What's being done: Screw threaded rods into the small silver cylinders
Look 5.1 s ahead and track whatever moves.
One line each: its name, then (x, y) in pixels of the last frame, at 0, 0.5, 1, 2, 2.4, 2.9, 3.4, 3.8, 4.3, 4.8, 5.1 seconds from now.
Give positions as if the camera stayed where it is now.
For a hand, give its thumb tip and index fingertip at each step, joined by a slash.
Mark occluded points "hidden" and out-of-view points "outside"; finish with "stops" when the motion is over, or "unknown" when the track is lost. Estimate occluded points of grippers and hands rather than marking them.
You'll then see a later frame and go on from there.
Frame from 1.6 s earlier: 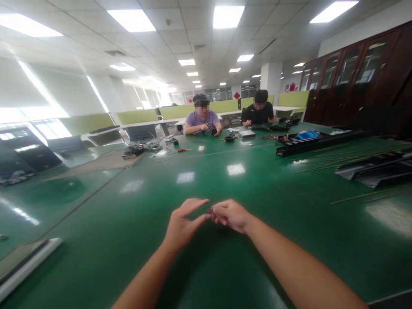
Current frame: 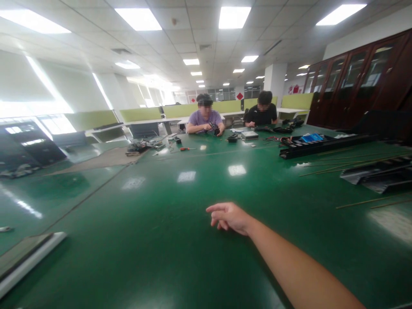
silver cylinder with dark threaded rod: hidden (128, 231) (207, 208) (212, 214) stops
right hand: (210, 216)/(207, 212) (216, 201)/(213, 208) (225, 212)/(225, 201) (220, 220)/(217, 213) (219, 219)/(216, 215) (219, 220)/(216, 215) (218, 219)/(217, 216) (219, 219)/(218, 217) stops

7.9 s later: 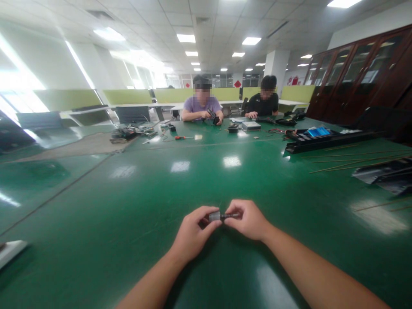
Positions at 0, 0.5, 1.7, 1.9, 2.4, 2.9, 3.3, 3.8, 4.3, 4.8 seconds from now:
silver cylinder with dark threaded rod: (216, 216) (216, 216) (215, 214) (215, 213) (214, 212) (213, 212) (212, 211) (212, 210) (211, 209) (210, 207)
left hand: (219, 221)/(220, 212) (218, 220)/(220, 211) (217, 219)/(219, 210) (217, 219)/(218, 209) (216, 217)/(217, 208) (215, 215)/(216, 207) (214, 215)/(215, 206) (213, 214)/(214, 205) (212, 213)/(213, 204) (211, 212)/(212, 203)
right hand: (226, 221)/(227, 219) (227, 221)/(228, 218) (228, 219)/(229, 217) (228, 219)/(230, 216) (227, 218)/(229, 216) (229, 216)/(231, 214) (230, 215)/(231, 213) stops

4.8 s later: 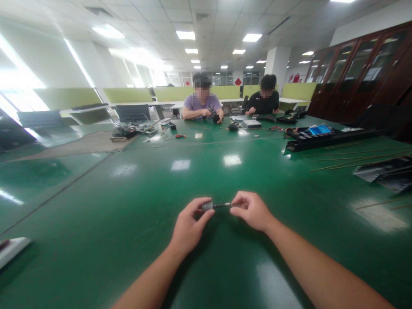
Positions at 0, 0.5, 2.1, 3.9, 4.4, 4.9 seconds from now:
silver cylinder with dark threaded rod: (210, 205) (189, 194) hidden hidden hidden hidden
left hand: (211, 210)/(212, 201) (190, 196)/(186, 197) (141, 265)/(119, 241) unknown
right hand: (231, 211)/(233, 209) (234, 195)/(234, 201) (226, 231)/(222, 227) (222, 224)/(217, 220) (222, 225)/(217, 221) (224, 227)/(218, 221)

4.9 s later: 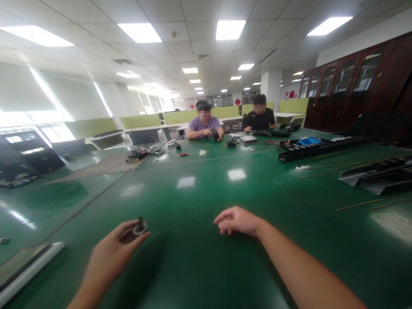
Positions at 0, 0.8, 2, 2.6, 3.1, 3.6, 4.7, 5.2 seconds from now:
silver cylinder with dark threaded rod: (140, 227) (207, 222) stops
left hand: (149, 231)/(141, 225) (209, 227)/(209, 218) (214, 231)/(212, 222) stops

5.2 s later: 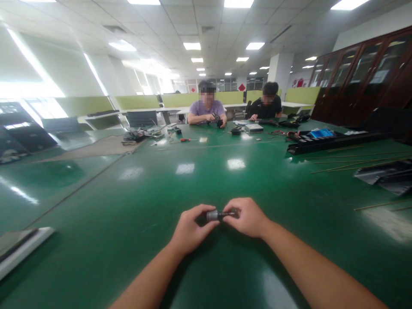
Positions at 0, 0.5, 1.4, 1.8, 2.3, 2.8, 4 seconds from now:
silver cylinder with dark threaded rod: (214, 215) (213, 215) (212, 213) (212, 213) (212, 212) (211, 212) (203, 207)
left hand: (217, 222)/(215, 211) (216, 221)/(215, 210) (215, 220)/(215, 210) (215, 220)/(214, 210) (215, 219)/(213, 209) (214, 219)/(213, 208) (210, 212)/(206, 204)
right hand: (226, 218)/(224, 215) (226, 218)/(225, 215) (227, 217)/(226, 215) (228, 216)/(227, 214) (229, 215)/(228, 214) (230, 215)/(230, 213) (238, 202)/(239, 200)

